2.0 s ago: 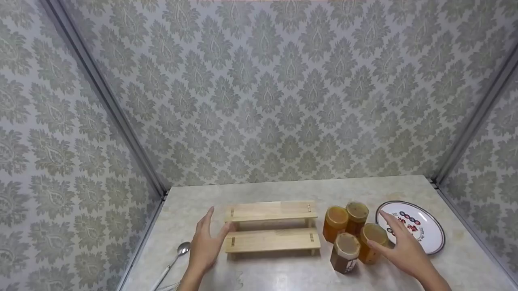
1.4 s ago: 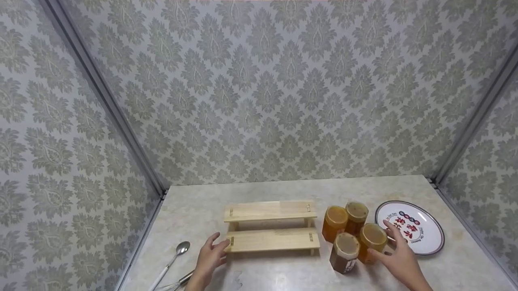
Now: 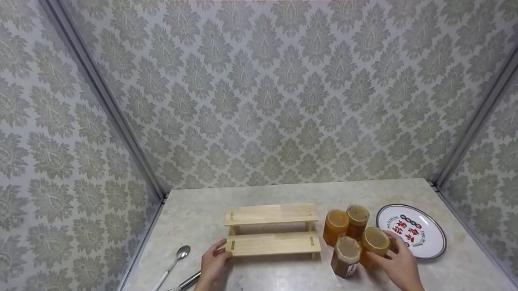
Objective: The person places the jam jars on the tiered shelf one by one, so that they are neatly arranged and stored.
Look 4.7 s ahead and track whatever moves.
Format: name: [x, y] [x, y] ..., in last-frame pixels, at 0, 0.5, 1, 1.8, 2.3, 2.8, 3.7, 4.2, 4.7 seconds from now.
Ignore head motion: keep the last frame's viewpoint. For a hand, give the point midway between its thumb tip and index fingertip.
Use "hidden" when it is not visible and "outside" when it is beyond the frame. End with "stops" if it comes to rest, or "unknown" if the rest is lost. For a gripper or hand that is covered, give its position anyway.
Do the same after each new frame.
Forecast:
golden jam jar with yellow lid: [374, 247] [382, 239] [380, 225] [338, 206] [300, 201] [271, 201] [250, 203] stops
right hand: [370, 238] [380, 228] [378, 215] [334, 197] [295, 192] [266, 191] [245, 194] [243, 193] [260, 193]

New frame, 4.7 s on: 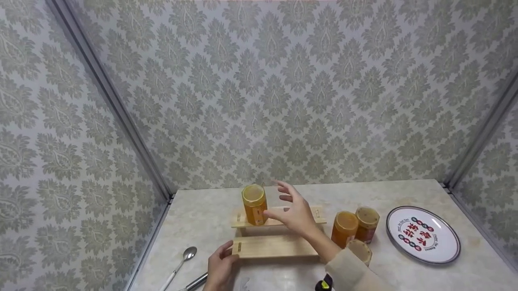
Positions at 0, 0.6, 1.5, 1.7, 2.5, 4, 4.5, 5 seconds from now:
dark brown jam jar with white rim: [357, 257] [357, 257] [357, 257] [356, 260] [355, 259] [347, 234] [329, 219] [318, 210]
right hand: [267, 194] [314, 211] [354, 243] [352, 248] [351, 251] [344, 224] [328, 211] [316, 201]

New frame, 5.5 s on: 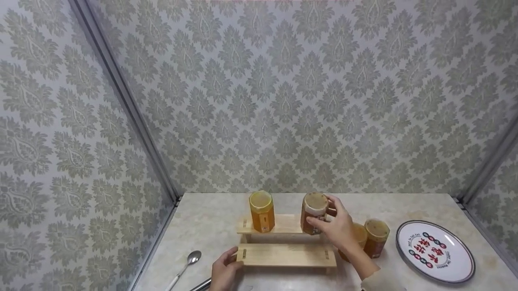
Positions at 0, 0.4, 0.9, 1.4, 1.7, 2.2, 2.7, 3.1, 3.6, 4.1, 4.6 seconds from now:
right hand: [310, 204] [306, 203] [308, 203] [328, 203] [347, 202] [376, 210] [379, 222] [374, 226] [371, 226] [372, 227] [379, 222]

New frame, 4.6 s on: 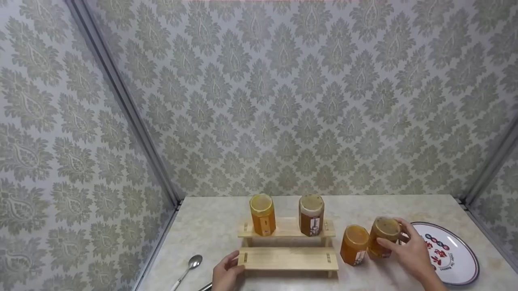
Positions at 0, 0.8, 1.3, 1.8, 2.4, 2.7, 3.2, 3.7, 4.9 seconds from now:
amber jam jar with red label: [383, 238] [387, 234] [380, 235] [351, 240] [305, 246] [287, 248] [276, 249] [269, 249] [266, 249]
right hand: [381, 224] [385, 219] [378, 219] [348, 227] [301, 234] [284, 236] [270, 238] [264, 238] [265, 239]

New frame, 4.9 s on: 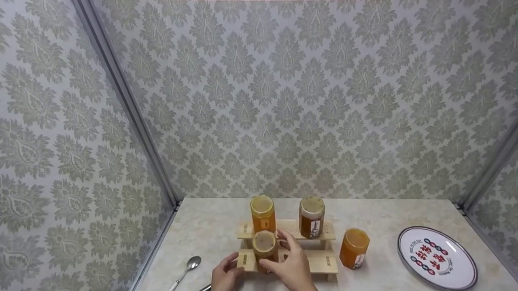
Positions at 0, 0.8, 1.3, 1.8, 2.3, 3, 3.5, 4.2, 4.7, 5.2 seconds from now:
orange jam jar with orange lid: [354, 248] [354, 248] [354, 248] [354, 248] [354, 248] [355, 249] [357, 248] [349, 248] [334, 250] [319, 251]
right hand: [265, 241] [303, 241] [343, 227] [353, 228] [349, 235] [350, 237] [353, 235] [345, 235] [328, 236] [315, 238]

